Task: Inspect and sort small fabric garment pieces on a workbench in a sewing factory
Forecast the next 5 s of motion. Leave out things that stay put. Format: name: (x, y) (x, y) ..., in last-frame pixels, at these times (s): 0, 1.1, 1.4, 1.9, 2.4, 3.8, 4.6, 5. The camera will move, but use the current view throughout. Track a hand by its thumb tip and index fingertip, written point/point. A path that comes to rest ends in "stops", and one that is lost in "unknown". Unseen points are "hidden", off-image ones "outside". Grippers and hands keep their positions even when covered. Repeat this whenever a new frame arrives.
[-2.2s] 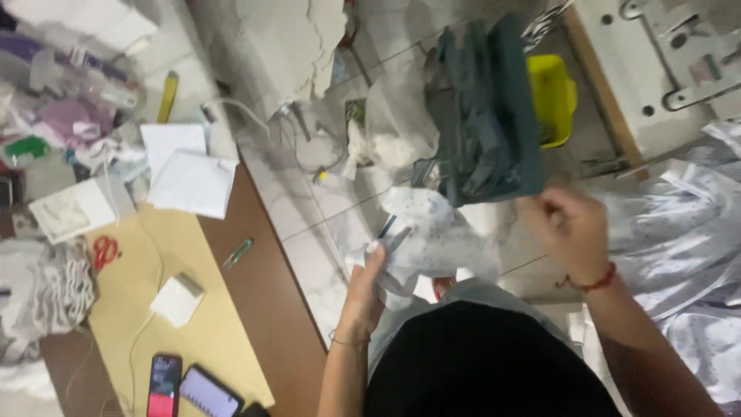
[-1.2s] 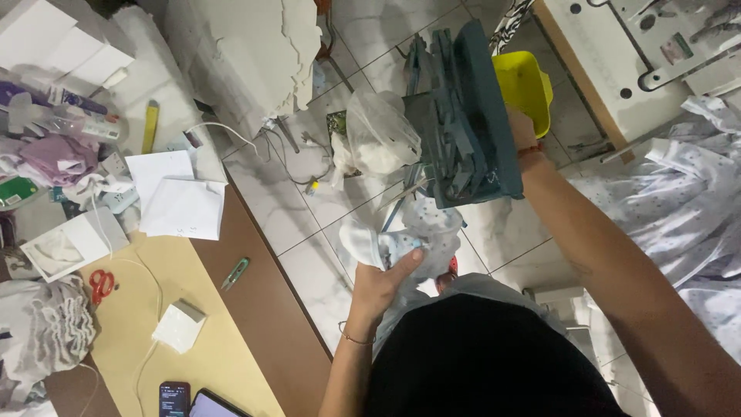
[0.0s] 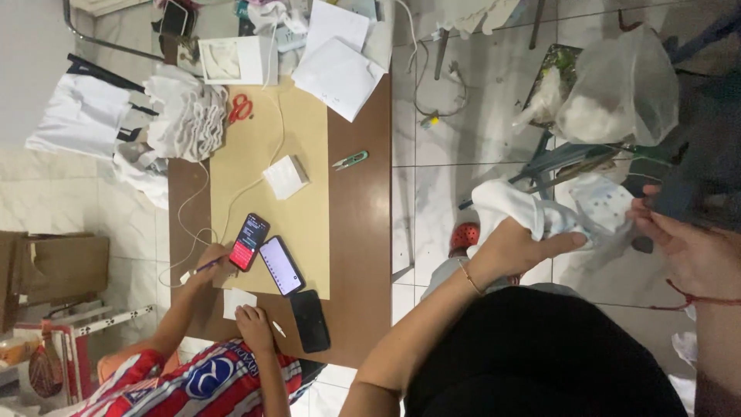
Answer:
white baby garment with blue dots: (556, 214) (578, 206) (599, 239) (599, 235) (600, 239) (587, 234) (580, 233) (580, 232)
left hand: (578, 238)/(549, 245) (598, 250)/(578, 248) (616, 270)/(594, 238) (622, 277)/(601, 253) (628, 270)/(595, 258) (622, 251)/(585, 232) stops

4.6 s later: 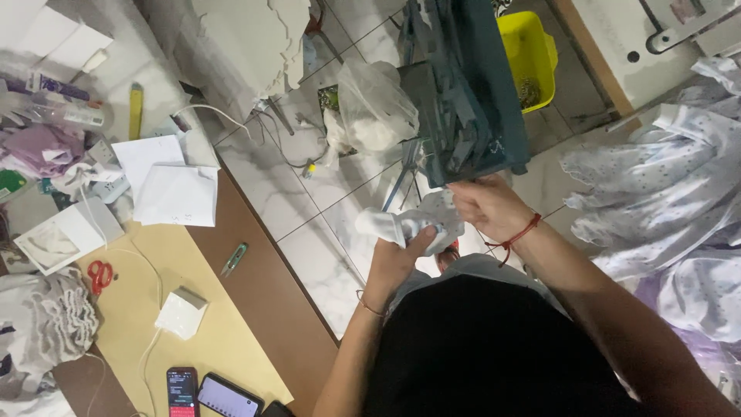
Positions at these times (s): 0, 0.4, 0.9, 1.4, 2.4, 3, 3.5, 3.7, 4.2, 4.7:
white baby garment with blue dots: (411, 226) (412, 225) (419, 220) (419, 220) (418, 227) (412, 224) (423, 228) (429, 228) (428, 207) (441, 205)
left hand: (437, 224)/(425, 220) (439, 225)/(422, 219) (437, 229)/(422, 221) (443, 232)/(425, 221) (441, 235)/(423, 221) (441, 235)/(424, 224) (420, 238)/(399, 237) (425, 227)/(401, 200) (445, 196)/(440, 191) (436, 182)/(435, 185)
right hand: (447, 186)/(468, 197) (452, 187)/(481, 198) (452, 195)/(470, 195) (489, 183)/(486, 181) (452, 177)/(453, 171) (441, 236)/(441, 224) (452, 225)/(451, 224) (446, 217)/(447, 217) (457, 184)/(456, 177) (443, 159)/(448, 161)

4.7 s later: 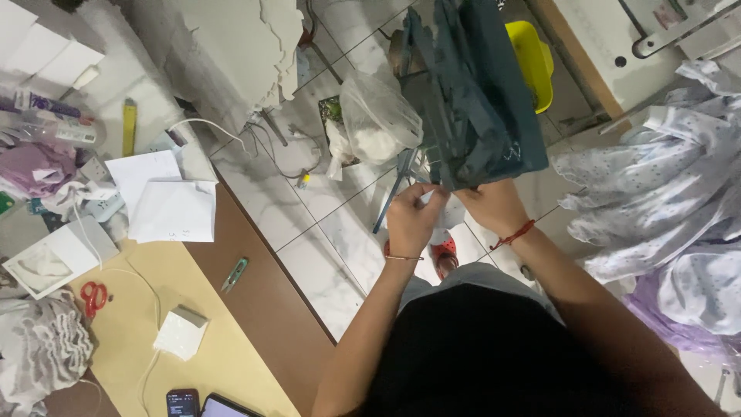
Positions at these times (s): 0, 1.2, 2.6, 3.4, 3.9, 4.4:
white baby garment with blue dots: (446, 212) (408, 201) (484, 239) (725, 166) outside outside
left hand: (441, 190)/(440, 193) (433, 190)/(432, 192) (494, 240)/(490, 230) outside (732, 324)/outside outside/(721, 137)
right hand: (448, 166)/(452, 168) (555, 154)/(554, 165) (497, 240)/(509, 222) outside outside outside

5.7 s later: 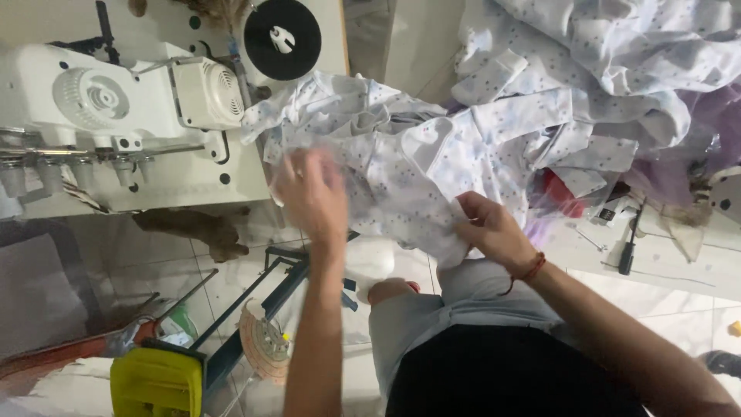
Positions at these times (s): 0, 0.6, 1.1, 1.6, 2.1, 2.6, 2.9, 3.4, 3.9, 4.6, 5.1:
white baby garment with blue dots: (446, 180) (436, 187) (444, 183) (441, 182) (440, 181) (432, 188) (434, 186) (437, 184) (444, 168) (425, 194) (315, 378)
left hand: (339, 167)/(331, 151) (348, 216)/(336, 209) (402, 214)/(394, 210) (398, 214)/(388, 208) (383, 194)/(372, 199) (390, 198)/(376, 201) (387, 195)/(381, 201) (385, 195)/(380, 203) (380, 194)/(371, 197) (373, 275)/(378, 265) outside
right hand: (453, 226)/(447, 210) (456, 125)/(443, 121) (469, 114)/(475, 107) (466, 106)/(480, 98) (384, 187)/(393, 186) (408, 157)/(407, 156) (450, 124)/(442, 114) (445, 110)/(455, 104) (385, 201)/(388, 188) (390, 258)/(396, 245) outside

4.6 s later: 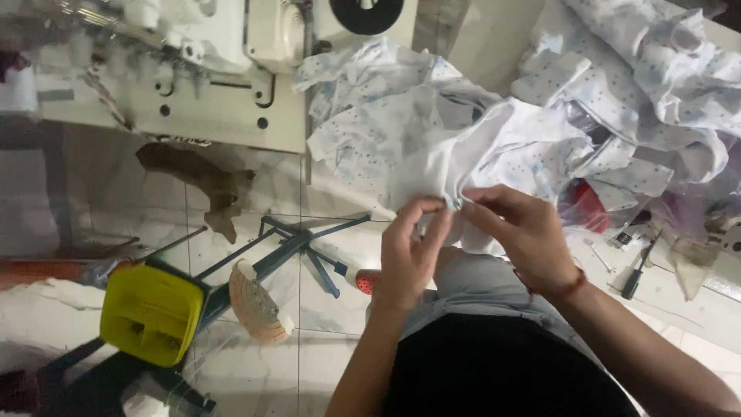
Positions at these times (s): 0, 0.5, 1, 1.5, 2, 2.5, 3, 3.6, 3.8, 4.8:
white baby garment with blue dots: (480, 168) (272, 387) outside outside outside outside outside outside outside outside
left hand: (446, 213)/(447, 209) outside/(240, 410) outside outside outside outside outside outside outside outside
right hand: (459, 205)/(463, 198) (311, 378)/(306, 373) outside outside (133, 321)/(137, 321) (143, 280)/(146, 272) outside/(152, 415) (146, 365)/(148, 355) (159, 332)/(167, 318) (202, 359)/(207, 352)

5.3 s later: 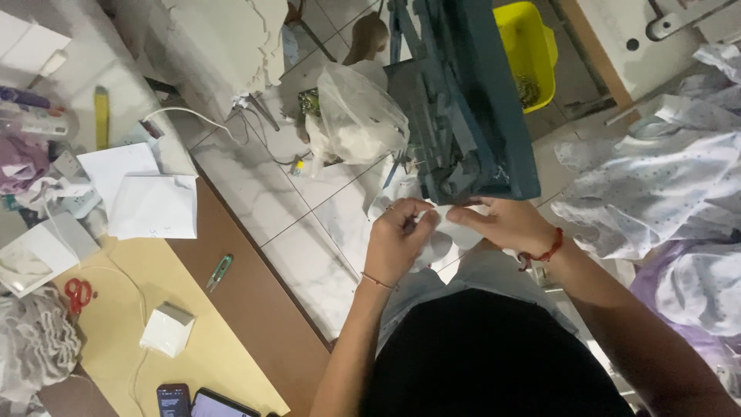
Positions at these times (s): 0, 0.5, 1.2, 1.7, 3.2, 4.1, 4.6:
white baby garment with blue dots: (438, 226) (423, 215) (406, 202) (398, 203) outside outside outside
left hand: (433, 216)/(433, 216) (426, 196)/(424, 200) (426, 196)/(426, 198) (424, 204)/(421, 200) outside outside outside
right hand: (502, 181)/(505, 182) (500, 205)/(504, 209) (479, 211)/(484, 220) (451, 198)/(451, 167) outside outside outside

